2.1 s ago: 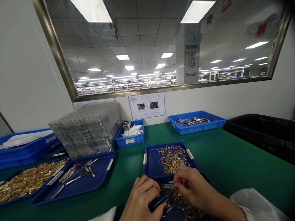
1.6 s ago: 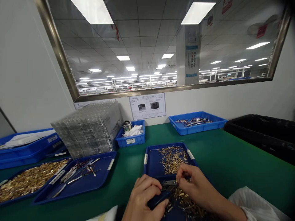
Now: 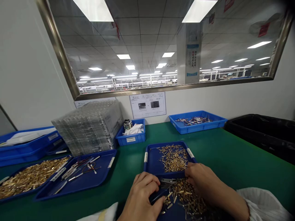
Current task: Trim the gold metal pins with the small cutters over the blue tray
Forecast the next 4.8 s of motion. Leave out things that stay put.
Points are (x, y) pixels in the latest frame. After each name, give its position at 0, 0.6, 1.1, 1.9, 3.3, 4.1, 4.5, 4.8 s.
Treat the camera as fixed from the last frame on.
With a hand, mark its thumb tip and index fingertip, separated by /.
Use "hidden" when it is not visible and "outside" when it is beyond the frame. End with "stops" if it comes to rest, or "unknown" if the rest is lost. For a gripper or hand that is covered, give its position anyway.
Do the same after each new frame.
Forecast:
small blue-handled cutters: (162, 187) (164, 191) (165, 193) (164, 190) (166, 191) (161, 184) stops
left hand: (159, 196)/(158, 198) (161, 200)/(159, 203) (162, 202)/(161, 206) (162, 199)/(162, 203) (165, 200)/(164, 205) (159, 192)/(157, 196) (158, 190)/(155, 194) (158, 190)/(155, 194)
right hand: (191, 176)/(190, 182) (181, 178)/(180, 187) (183, 185)/(179, 190) (181, 183)/(180, 190) (183, 185)/(183, 193) (193, 212)/(177, 179) (184, 184)/(182, 191) (184, 198)/(179, 188)

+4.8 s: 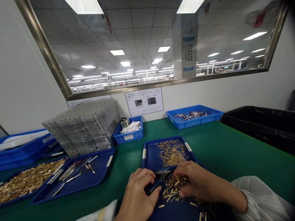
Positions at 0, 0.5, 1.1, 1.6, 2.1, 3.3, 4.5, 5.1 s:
small blue-handled cutters: (158, 179) (161, 185) (163, 187) (162, 185) (162, 182) (159, 179) (163, 186) (162, 185)
left hand: (156, 186)/(154, 189) (159, 193)/(158, 197) (161, 196)/(161, 199) (161, 192)/(160, 197) (162, 189)/(161, 193) (157, 185)/(156, 189) (161, 192)/(161, 196) (161, 192)/(161, 197)
right hand: (182, 191)/(177, 182) (180, 176)/(178, 183) (179, 178)/(176, 184) (179, 177)/(176, 183) (179, 171)/(180, 175) (180, 180)/(178, 178) (179, 178)/(179, 183) (180, 177)/(175, 183)

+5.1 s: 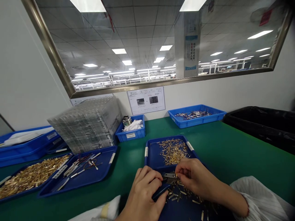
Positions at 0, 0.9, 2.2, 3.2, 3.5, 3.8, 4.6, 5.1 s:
small blue-handled cutters: (165, 182) (165, 182) (164, 181) (166, 184) (165, 185) (164, 184) (166, 183) (168, 188)
left hand: (164, 188)/(164, 194) (165, 189)/(164, 193) (161, 188)/(161, 193) (165, 194)/(165, 197) (164, 192)/(164, 196) (164, 191)/(163, 196) (165, 192)/(164, 195) (167, 196)/(168, 199)
right hand: (182, 175)/(178, 180) (183, 174)/(182, 178) (194, 220)/outside (182, 176)/(173, 176) (181, 174)/(179, 182) (182, 175)/(178, 181) (184, 175)/(183, 179) (185, 180)/(187, 185)

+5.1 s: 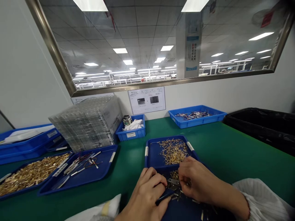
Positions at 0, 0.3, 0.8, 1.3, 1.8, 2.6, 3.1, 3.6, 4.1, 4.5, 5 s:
small blue-handled cutters: (169, 187) (167, 186) (162, 177) (162, 177) (166, 184) (166, 183) (165, 182) (166, 180) (168, 188) (168, 186) (164, 179)
left hand: (168, 195)/(168, 199) (166, 193)/(166, 196) (160, 184)/(160, 188) (161, 184)/(159, 187) (165, 192)/(164, 195) (165, 191)/(164, 195) (165, 189)/(164, 194) (166, 187)/(164, 190) (168, 195)/(167, 199) (167, 192)/(167, 195) (162, 185)/(161, 190)
right hand: (185, 180)/(187, 185) (184, 170)/(182, 174) (202, 210)/(177, 177) (181, 172)/(183, 182) (178, 172)/(179, 179) (181, 174)/(180, 180) (182, 174)/(178, 179) (181, 169)/(184, 174) (186, 183)/(186, 186) (183, 176)/(183, 182) (188, 175)/(186, 182)

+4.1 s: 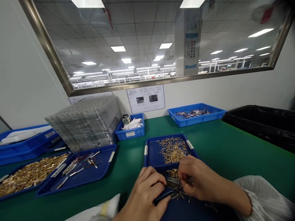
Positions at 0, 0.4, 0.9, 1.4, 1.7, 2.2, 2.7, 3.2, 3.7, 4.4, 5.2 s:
small blue-handled cutters: (168, 187) (167, 185) (164, 178) (163, 177) (163, 180) (165, 182) (165, 182) (166, 181) (166, 181) (167, 184) (159, 173)
left hand: (167, 194)/(167, 198) (166, 191)/(167, 195) (162, 184)/(161, 189) (161, 184)/(160, 188) (162, 187)/(161, 192) (164, 190)/(163, 194) (164, 189)/(164, 193) (165, 188)/(165, 193) (165, 189)/(164, 192) (166, 190)/(167, 192) (157, 180)/(156, 183)
right hand: (186, 181)/(186, 185) (182, 175)/(183, 180) (187, 173)/(186, 180) (184, 176)/(182, 181) (181, 170)/(181, 176) (182, 173)/(171, 177) (181, 171)/(178, 178) (183, 174)/(182, 179) (184, 172)/(184, 176) (182, 175)/(183, 180) (183, 176)/(182, 185)

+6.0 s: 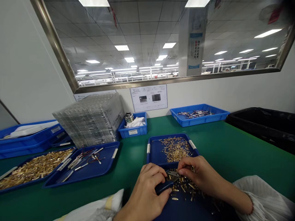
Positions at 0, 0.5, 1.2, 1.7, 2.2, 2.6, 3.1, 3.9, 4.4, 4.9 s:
small blue-handled cutters: (168, 179) (167, 178) (168, 178) (169, 181) (170, 181) (164, 172) (168, 180) stops
left hand: (167, 187)/(165, 190) (166, 185)/(166, 189) (168, 185)/(168, 189) (168, 188)/(166, 191) (170, 189)/(171, 191) (162, 179)/(162, 183) (168, 189)/(167, 191) (168, 190)/(169, 190) (169, 191)/(167, 192) (168, 191)/(166, 193)
right hand: (181, 170)/(181, 177) (181, 171)/(180, 175) (185, 171)/(182, 176) (188, 174)/(186, 178) (186, 177)/(187, 181) (185, 172)/(181, 173) (184, 172)/(183, 177) (184, 172)/(185, 182) (183, 170)/(183, 178) (182, 171)/(184, 179)

